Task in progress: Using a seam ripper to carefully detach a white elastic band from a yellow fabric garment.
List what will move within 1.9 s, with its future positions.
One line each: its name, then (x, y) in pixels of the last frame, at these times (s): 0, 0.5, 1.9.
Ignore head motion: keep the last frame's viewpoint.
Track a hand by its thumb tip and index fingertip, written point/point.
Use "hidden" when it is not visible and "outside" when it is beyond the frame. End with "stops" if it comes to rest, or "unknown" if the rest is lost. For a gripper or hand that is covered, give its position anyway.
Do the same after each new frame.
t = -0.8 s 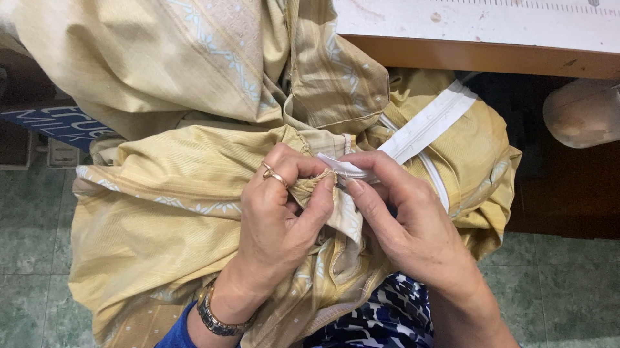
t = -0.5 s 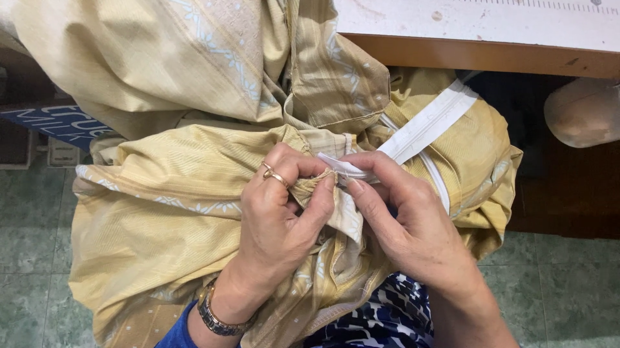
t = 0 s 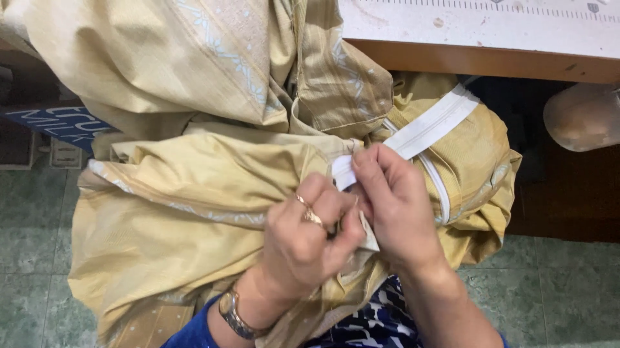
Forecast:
white elastic band: (417, 135) (429, 129) (427, 133)
left hand: (354, 205)/(352, 206) (338, 172)/(315, 198) (324, 199)/(338, 183)
right hand: (354, 155)/(358, 184) (378, 159)/(371, 173) (348, 177)/(348, 194)

